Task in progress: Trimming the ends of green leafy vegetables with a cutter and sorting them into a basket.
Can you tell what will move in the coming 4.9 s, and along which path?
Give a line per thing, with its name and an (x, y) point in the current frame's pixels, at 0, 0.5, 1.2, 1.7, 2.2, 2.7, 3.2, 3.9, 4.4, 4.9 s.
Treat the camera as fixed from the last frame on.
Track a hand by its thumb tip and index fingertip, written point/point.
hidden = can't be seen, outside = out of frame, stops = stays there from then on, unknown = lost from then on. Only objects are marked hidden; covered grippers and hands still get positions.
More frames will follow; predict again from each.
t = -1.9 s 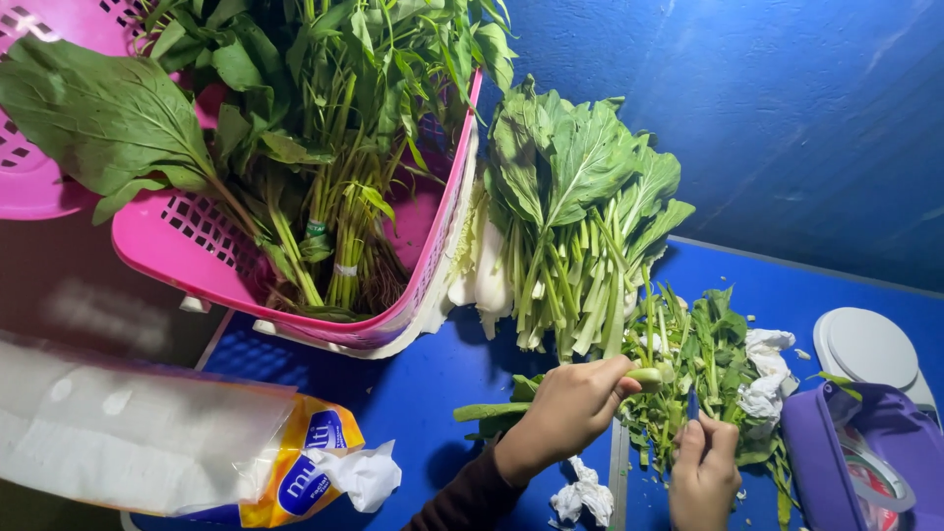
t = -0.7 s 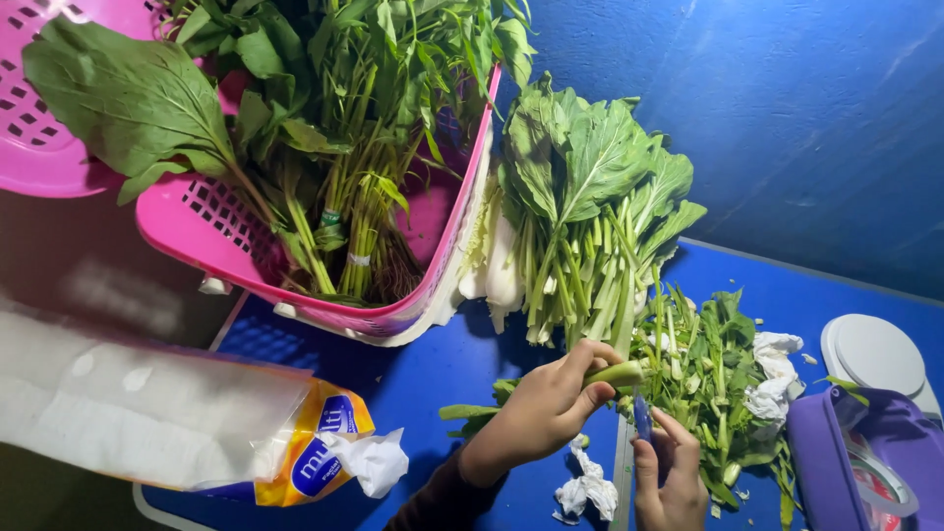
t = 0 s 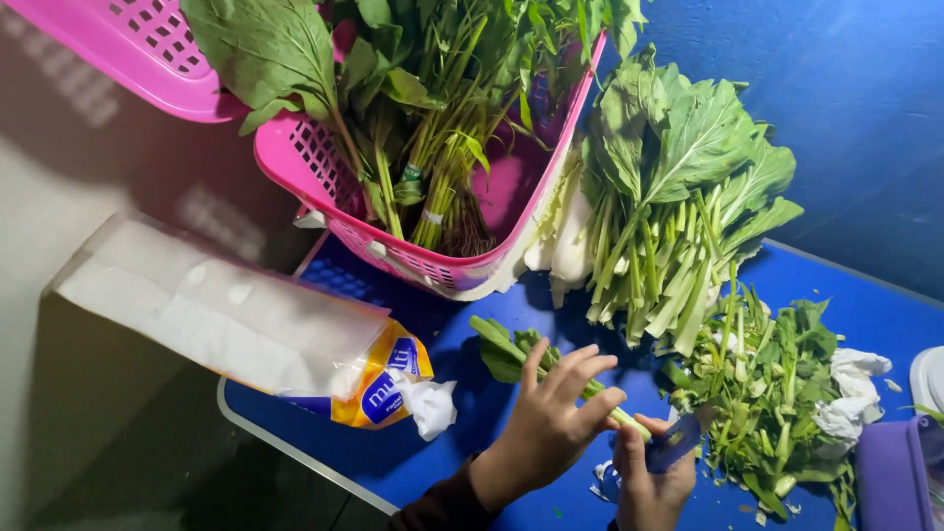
blue utility cutter: (674, 441) (628, 490) (629, 452) (633, 455) (770, 490) (600, 493) (667, 485) (664, 475) (648, 468) (644, 470)
leafy green vegetable stalk: (549, 372) (588, 352) (591, 367) (576, 352) (537, 364) (514, 352) stops
broad green leaf with stem: hidden hidden (650, 363) (684, 356) (857, 435) (603, 366) (599, 386) (612, 403) (595, 438) (577, 427)
left hand: (617, 414)/(617, 403) (609, 440)/(612, 411) (589, 440)/(591, 428) (590, 444)/(593, 423) (552, 416)/(547, 393) (554, 397)/(580, 358) (590, 432)/(584, 414) (596, 430)/(608, 402) (596, 447)/(600, 421) (586, 454)/(602, 456)
right hand: (633, 427)/(642, 421) (603, 477)/(619, 459) (595, 453)/(597, 444) (595, 454)/(614, 433) (732, 451)/(737, 452) (578, 477)/(573, 470) (630, 477)/(632, 452) (618, 466)/(641, 435) (660, 481)/(624, 424) (660, 450)/(620, 426)

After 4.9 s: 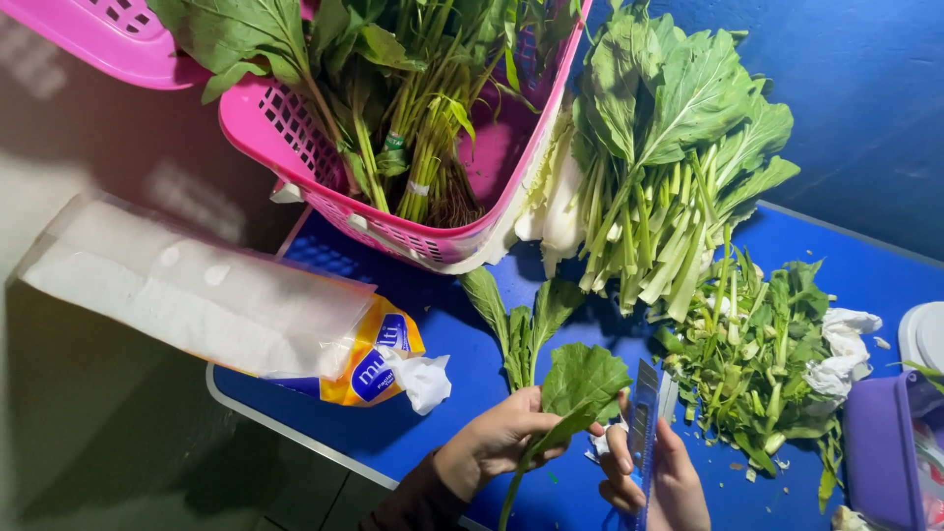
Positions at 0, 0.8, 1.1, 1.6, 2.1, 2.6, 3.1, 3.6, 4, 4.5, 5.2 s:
blue utility cutter: (640, 440) (649, 436) (597, 448) (640, 444) (681, 476) (633, 430) (683, 446) (669, 445) (705, 462) (682, 463) (650, 454)
small crumpled white tissue: (599, 444) (599, 444) (599, 444) (599, 444) (599, 444) (619, 441) (637, 445) (628, 436) (655, 447) (643, 444) (625, 444)
broad green leaf with stem: (572, 401) (544, 379) (534, 358) (569, 358) (519, 366) (513, 371) (516, 364) (507, 365) (497, 370) (499, 366) (512, 359)
left hand: (582, 428)/(598, 429) (557, 379)/(570, 361) (523, 335)/(545, 326) (592, 413)/(592, 398) (559, 376)/(556, 369) (549, 375)/(560, 367) (573, 404)/(570, 387) (601, 421)/(596, 415) (601, 423)/(596, 416) (607, 431)/(602, 427) (617, 439)/(610, 434)
right hand: (657, 420)/(616, 397) (655, 429)/(628, 375) (565, 452)/(565, 442) (628, 458)/(598, 422) (724, 473)/(664, 434) (617, 433)/(631, 430) (634, 432)/(638, 415) (619, 437)/(636, 438) (648, 451)/(661, 450) (637, 457)/(647, 452) (628, 456)/(631, 438)

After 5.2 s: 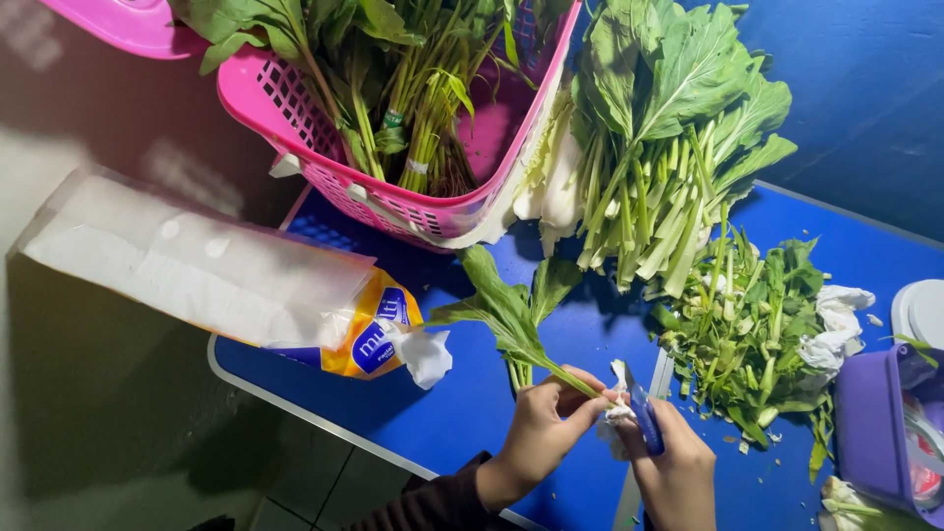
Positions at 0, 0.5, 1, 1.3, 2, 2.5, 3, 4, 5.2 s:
blue utility cutter: (645, 419) (643, 428) (668, 431) (649, 433) (716, 442) (691, 453) (648, 432) (580, 421) (656, 429)
small crumpled white tissue: (619, 406) (614, 423) (630, 442) (620, 426) (651, 407) stops
leafy green vegetable stalk: (527, 313) (527, 313) (527, 313) (527, 313) (527, 313) (527, 313) (527, 319) (560, 349) (495, 320)
broad green leaf with stem: (509, 324) (525, 314) (544, 316) (547, 312) (676, 235) (715, 85) stops
left hand: (612, 401)/(605, 396) (617, 403)/(612, 391) (615, 406)/(612, 389) (620, 406)/(616, 386) (628, 352)/(669, 331) (672, 196)/(644, 162) (534, 332)/(513, 337) (553, 410)/(512, 356) (555, 375)/(541, 341)
right hand: (623, 420)/(626, 404) (628, 433)/(627, 438) (647, 435)/(632, 426) (629, 432)/(623, 425) (683, 433)/(694, 407) (664, 448)/(670, 418) (624, 440)/(637, 408) (549, 428)/(551, 409) (628, 434)/(625, 403)

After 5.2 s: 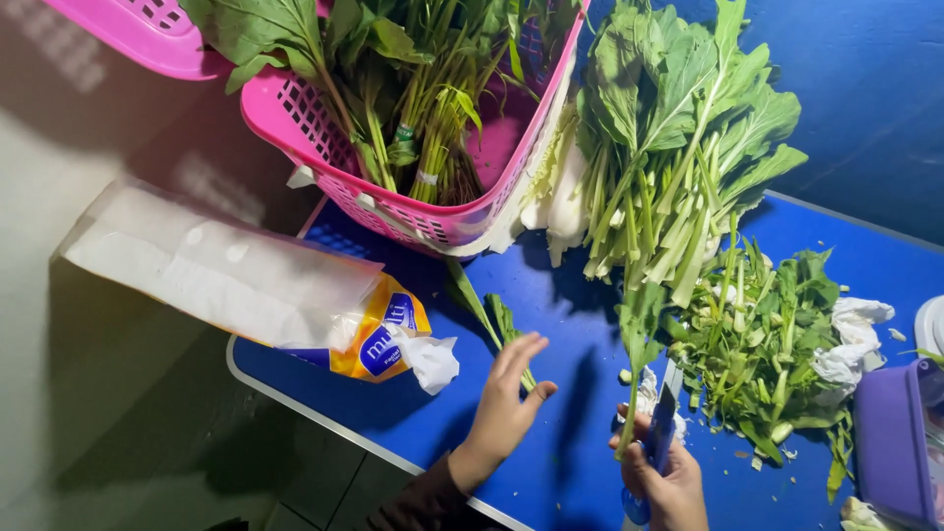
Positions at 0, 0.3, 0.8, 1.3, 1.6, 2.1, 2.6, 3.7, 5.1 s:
blue utility cutter: (658, 440) (631, 439) (639, 415) (639, 418) (624, 420) (665, 431) (630, 434) (698, 472) (662, 456)
small crumpled white tissue: (649, 406) (649, 406) (633, 404) (615, 400) (605, 401) (633, 417) (619, 416) (616, 439) (616, 439)
small green leaf with stem: (639, 339) (632, 355) (567, 332) (554, 325) (559, 319) (534, 306) (547, 311) hidden hidden
left hand: (555, 381)/(542, 348) (611, 411)/(612, 410) (589, 384)/(589, 381) (591, 383)/(587, 382) (598, 396)/(594, 390) (589, 367)/(581, 369) (596, 378)/(588, 382) (497, 426)/(499, 398) (500, 453)/(498, 424)
right hand: (629, 443)/(628, 413) (599, 444)/(601, 431) (623, 427)/(646, 408) (623, 420)/(625, 416) (602, 422)/(609, 420) (637, 432)/(637, 433) (615, 441)/(625, 442) (677, 491)/(716, 458) (648, 469)/(672, 478)

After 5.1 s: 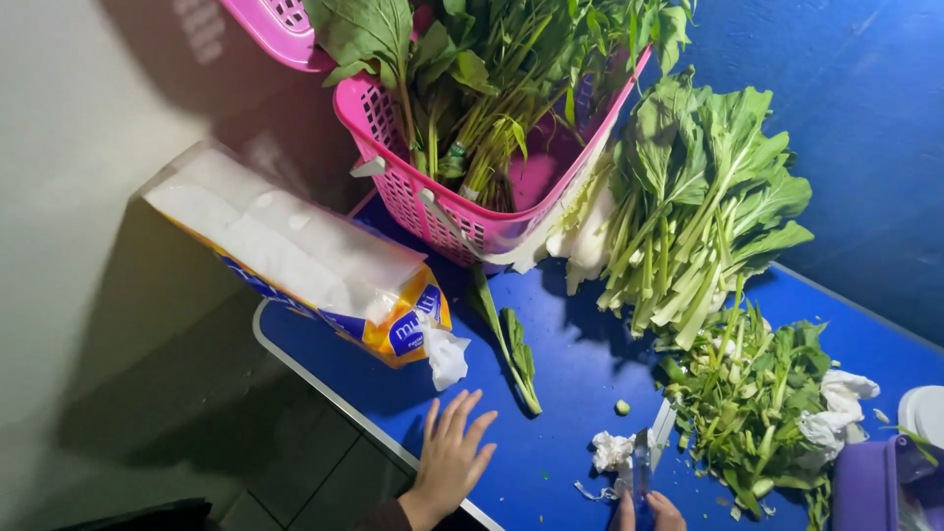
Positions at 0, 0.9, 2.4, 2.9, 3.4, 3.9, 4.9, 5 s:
blue utility cutter: (640, 481) (640, 460) (642, 503) stops
leafy green vegetable stalk: (510, 344) (509, 330) (653, 386) (607, 371) (618, 377) (598, 374) (619, 370) (618, 371)
left hand: (494, 445)/(496, 416) (536, 406)/(530, 388) (570, 367)/(563, 334) (590, 416)/(601, 406) (593, 418)/(590, 411) (589, 395)/(586, 393) (589, 404)/(598, 395) (589, 403)/(599, 392)
right hand: (626, 491)/(647, 503) (579, 442)/(588, 431) (637, 389)/(633, 377) (596, 404)/(596, 398) (605, 406)/(608, 404) (616, 404)/(611, 406) (600, 402)/(597, 403) (601, 404)/(595, 403)

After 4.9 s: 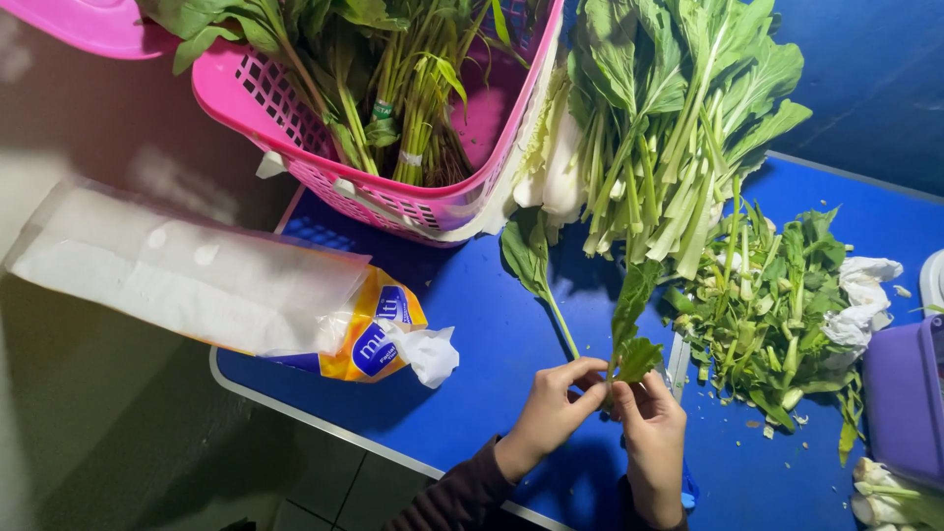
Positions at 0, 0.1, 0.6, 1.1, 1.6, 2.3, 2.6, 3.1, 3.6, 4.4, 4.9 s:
small crumpled white tissue: (625, 423) (625, 423) (625, 423) (625, 423) (625, 423) (625, 423) (625, 423) (615, 404) (594, 416) (572, 409) (554, 412)
leafy green vegetable stalk: (630, 332) (629, 333) (737, 155) (691, 116) (691, 116) (701, 71) (673, 245) (546, 337) (535, 358) (507, 357) (504, 376)
left hand: (606, 385)/(613, 372) (605, 384)/(614, 368) (598, 370)/(600, 356) (557, 363)/(566, 353) (559, 371)/(568, 361) (563, 366)/(571, 358) (584, 371)/(584, 339) (571, 372)/(567, 365) (579, 386)/(576, 378) (550, 374)/(546, 371) (556, 390)/(553, 372)
right hand: (617, 381)/(614, 380) (619, 383)/(611, 381) (704, 232)/(689, 229) (600, 268)/(631, 223) (567, 330)/(575, 305) (705, 103)/(703, 106) (647, 302)/(640, 302) (617, 417)/(627, 389) (604, 419)/(613, 399) (594, 407)/(589, 385) (587, 409)/(580, 383)

